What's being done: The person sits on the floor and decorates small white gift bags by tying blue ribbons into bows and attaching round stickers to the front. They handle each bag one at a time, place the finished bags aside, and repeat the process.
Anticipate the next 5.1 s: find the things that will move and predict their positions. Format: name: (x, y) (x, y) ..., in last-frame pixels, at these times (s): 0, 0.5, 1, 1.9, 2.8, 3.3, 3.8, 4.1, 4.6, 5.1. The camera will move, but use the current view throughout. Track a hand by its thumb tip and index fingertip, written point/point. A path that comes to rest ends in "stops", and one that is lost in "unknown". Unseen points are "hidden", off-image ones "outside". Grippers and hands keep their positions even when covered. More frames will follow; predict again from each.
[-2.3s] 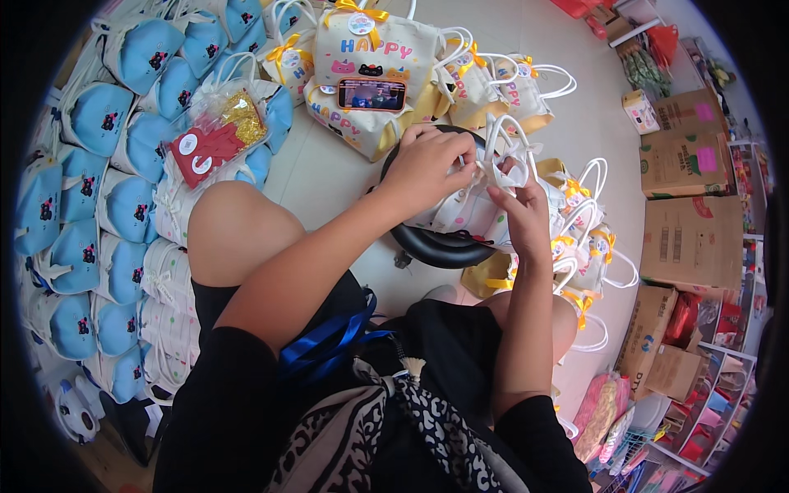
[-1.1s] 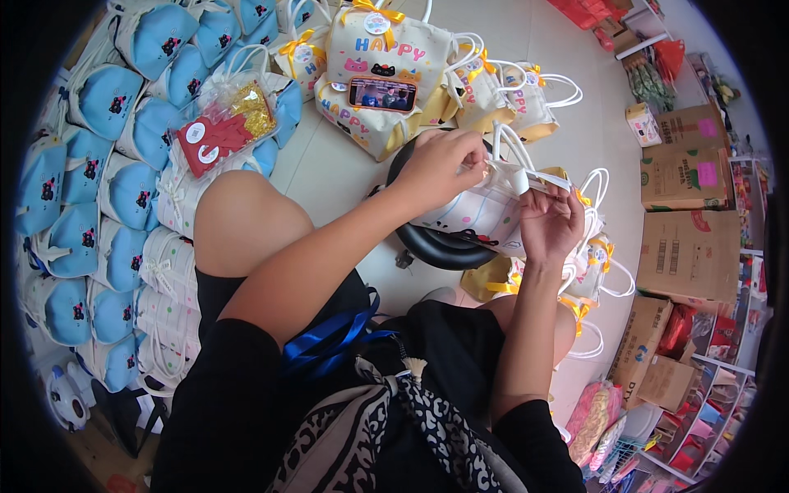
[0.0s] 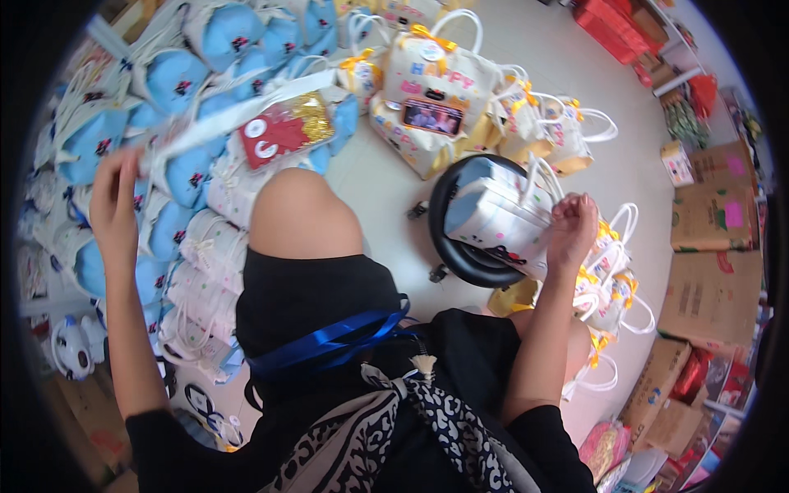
white dotted gift bag with blue sides: (499, 219) (493, 224) (484, 229) (547, 220) (547, 220) (535, 203) (536, 217) (537, 219) (515, 226) (504, 218)
white ribbon: (228, 120) (195, 416) (208, 422) hidden hidden hidden hidden hidden hidden hidden
blue satin ribbon: hidden (292, 436) (337, 349) hidden (421, 268) (592, 246) (572, 263) (525, 272) (508, 236) (514, 203)
left hand: (128, 165)/(136, 154) (163, 423)/(169, 430) (179, 402)/(179, 402) (318, 344)/(320, 322) (521, 248)/(505, 247) (545, 243)/(537, 246) (528, 220)/(529, 194) (521, 211)/(528, 181) (521, 194)/(536, 180) (506, 156)/(512, 157)
right hand: (587, 199)/(576, 202) (575, 180)/(562, 178) (568, 196)/(560, 195) (501, 234)/(499, 233) (531, 244)/(528, 222) (553, 248)/(553, 215) (621, 290)/(618, 289) (556, 235)/(554, 231) (537, 202)/(540, 194) (535, 207)/(538, 205)

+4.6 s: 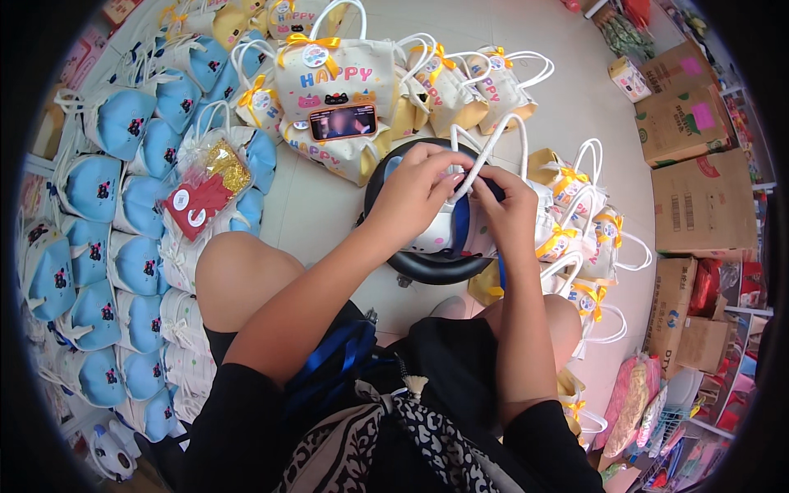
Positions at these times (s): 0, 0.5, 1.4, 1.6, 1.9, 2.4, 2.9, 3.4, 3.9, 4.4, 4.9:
white dotted gift bag with blue sides: (454, 219) (442, 211) (466, 201) (466, 201) (466, 201) (466, 201) (466, 201) (466, 201) (466, 201) (459, 205) (457, 205)
blue satin ribbon: (461, 219) (458, 181) (446, 188) (447, 181) (450, 198) (456, 202) (446, 202) (447, 206) (458, 203) (452, 190) (456, 190)
left hand: (450, 181)/(463, 158) (419, 144)/(429, 140) (426, 222)/(432, 220) (423, 205)/(430, 205) (435, 222)/(437, 218) (452, 235)/(449, 225) (446, 224)/(438, 227) (445, 228)/(440, 236) (447, 222)/(435, 226) (406, 182)/(389, 187) (412, 185)/(396, 190)
right hand: (474, 181)/(476, 170) (474, 188)/(477, 183) (472, 233)/(463, 222) (466, 240)/(459, 230) (455, 253)/(462, 248) (455, 262)/(451, 255) (457, 246)/(457, 240) (456, 210)/(456, 207) (472, 218)/(472, 215) (506, 210)/(503, 208) (494, 243)/(489, 239)

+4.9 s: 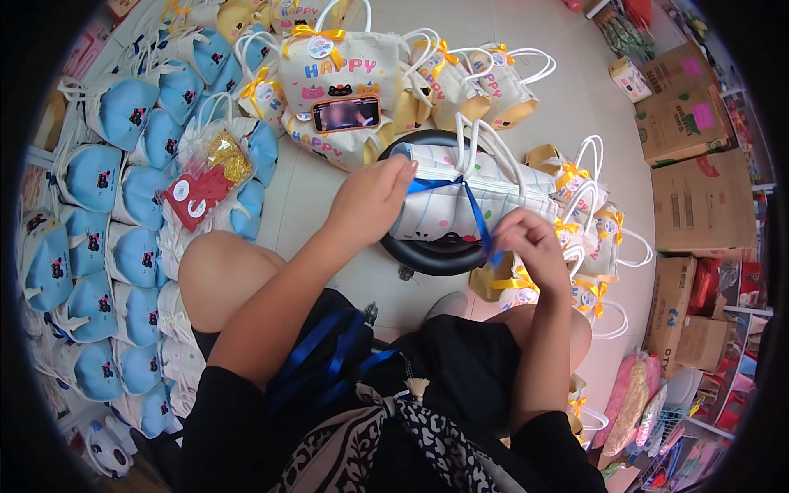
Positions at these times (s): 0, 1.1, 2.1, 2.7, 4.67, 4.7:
white dotted gift bag with blue sides: (462, 195) (449, 194) (440, 199) (448, 197) stops
blue satin ribbon: (460, 182) (446, 176) (452, 198) (444, 194) (447, 164) (446, 165)
left hand: (418, 173)/(402, 178) (408, 188)/(415, 153) (446, 188)/(441, 177) (428, 194)/(429, 184) (431, 158)/(430, 161) (434, 161)/(434, 162)
right hand: (500, 233)/(495, 228) (462, 199)/(469, 201) (456, 165)/(457, 174) (440, 198)/(454, 186) (452, 168)/(449, 162) (451, 167)/(449, 160)

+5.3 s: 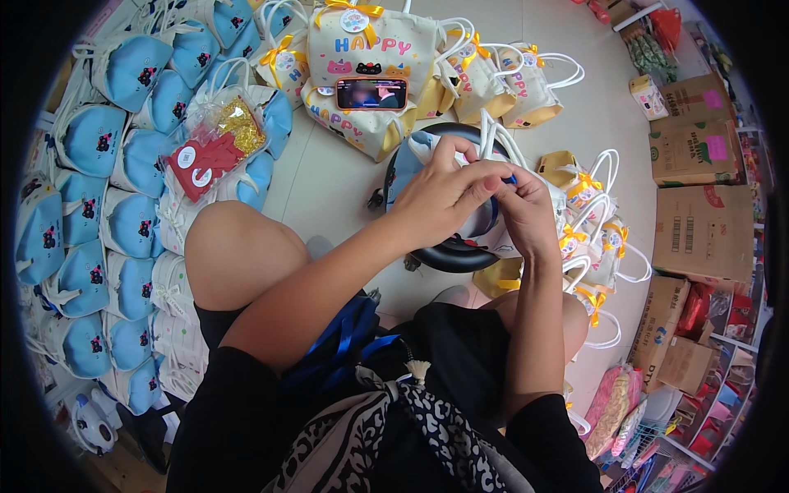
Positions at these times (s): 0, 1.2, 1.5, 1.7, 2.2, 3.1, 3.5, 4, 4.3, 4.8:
white dotted gift bag with blue sides: (466, 191) (468, 195) (472, 195) (467, 196) (475, 199) (485, 199) stops
blue satin ribbon: (499, 191) (474, 180) (481, 182) (475, 186) (468, 187) (466, 184) (464, 187) (461, 194) (460, 190) (466, 186)
left hand: (492, 185)/(500, 174) (464, 187)/(463, 170) (470, 177)/(464, 175) (477, 173)/(469, 179) (455, 155)/(447, 163) (452, 183)/(441, 166) (470, 172)/(445, 166) (462, 178)/(454, 171) (462, 172)/(450, 166) (461, 180)/(449, 172)
right hand: (489, 182)/(481, 166) (486, 195)/(493, 190) (478, 188)/(488, 190) (476, 201)/(490, 204) (495, 215)/(504, 216) (469, 191)/(476, 191) (450, 203)/(472, 197) (452, 204)/(452, 206) (460, 203)/(466, 208) (474, 187)/(466, 190)

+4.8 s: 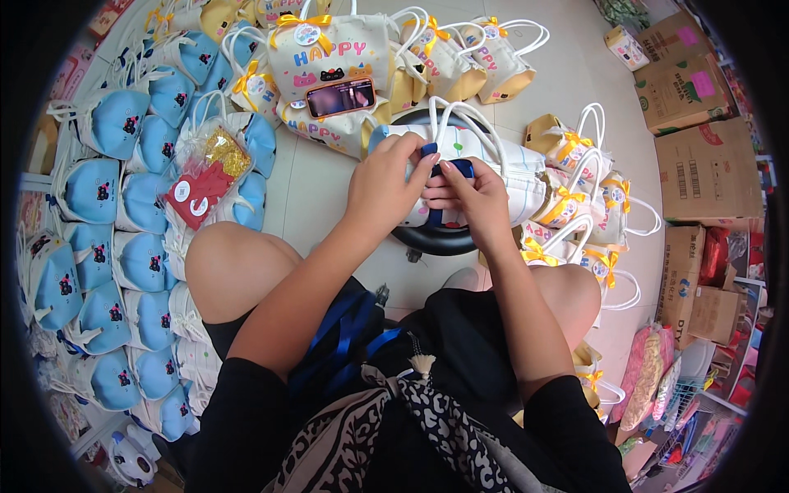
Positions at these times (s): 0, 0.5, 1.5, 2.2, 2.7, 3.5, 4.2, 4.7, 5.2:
white dotted gift bag with blue sides: (461, 173) (461, 173) (450, 177) (451, 175) (455, 177) (454, 177) (452, 176) (448, 162) (448, 162)
round white printed tag: (199, 206) (199, 206) (213, 205) (190, 200) hidden hidden (213, 128) (486, 169) (473, 198)
left hand: (431, 159)/(418, 154) (425, 155)/(410, 147) (213, 207)/(193, 200) (189, 202)/(185, 195) (233, 169)/(230, 159) (231, 162)/(226, 163) (231, 131)/(229, 127) (465, 207)/(467, 189) (457, 229)/(462, 211)
right hand: (447, 164)/(441, 168) (454, 159)/(447, 171) (543, 170)/(533, 177) (542, 182)/(533, 188) (536, 185)/(529, 190) (533, 183)/(526, 186) (528, 183)/(520, 185) (483, 206)/(473, 214) (479, 214)/(469, 223)

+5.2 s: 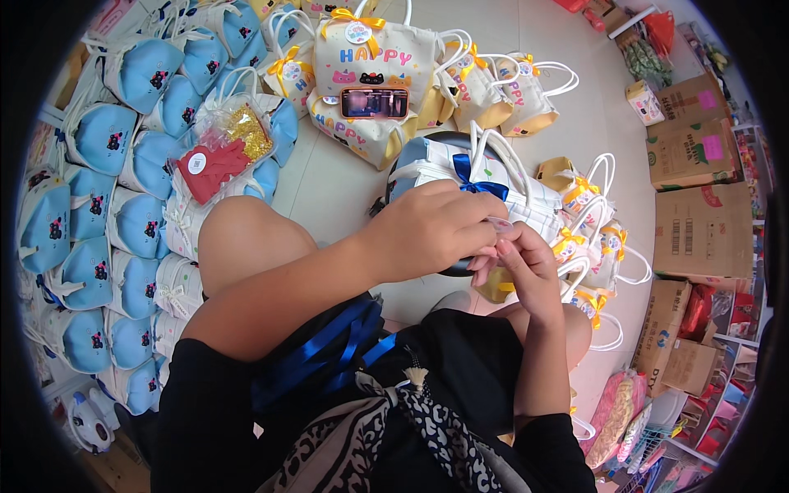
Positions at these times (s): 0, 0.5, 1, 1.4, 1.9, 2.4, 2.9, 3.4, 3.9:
round white printed tag: (496, 224) (474, 199) (471, 199) (475, 203) (473, 183) (485, 212) (485, 211) (484, 214) (486, 225)
left hand: (480, 250)/(489, 235) (488, 245)/(490, 233) (490, 243)/(488, 227) (490, 247)/(491, 234) (488, 217)/(502, 201) (485, 225)/(485, 197) (482, 215)/(484, 187) (482, 218)/(483, 201) (478, 234)/(481, 225)
right hand: (501, 241)/(489, 248) (512, 231)/(492, 242) (502, 237)/(484, 246) (509, 241)/(491, 251) (498, 240)/(483, 242) (503, 235)/(494, 236) (499, 229)/(487, 237) (491, 225)/(485, 231) (492, 227)/(487, 233)

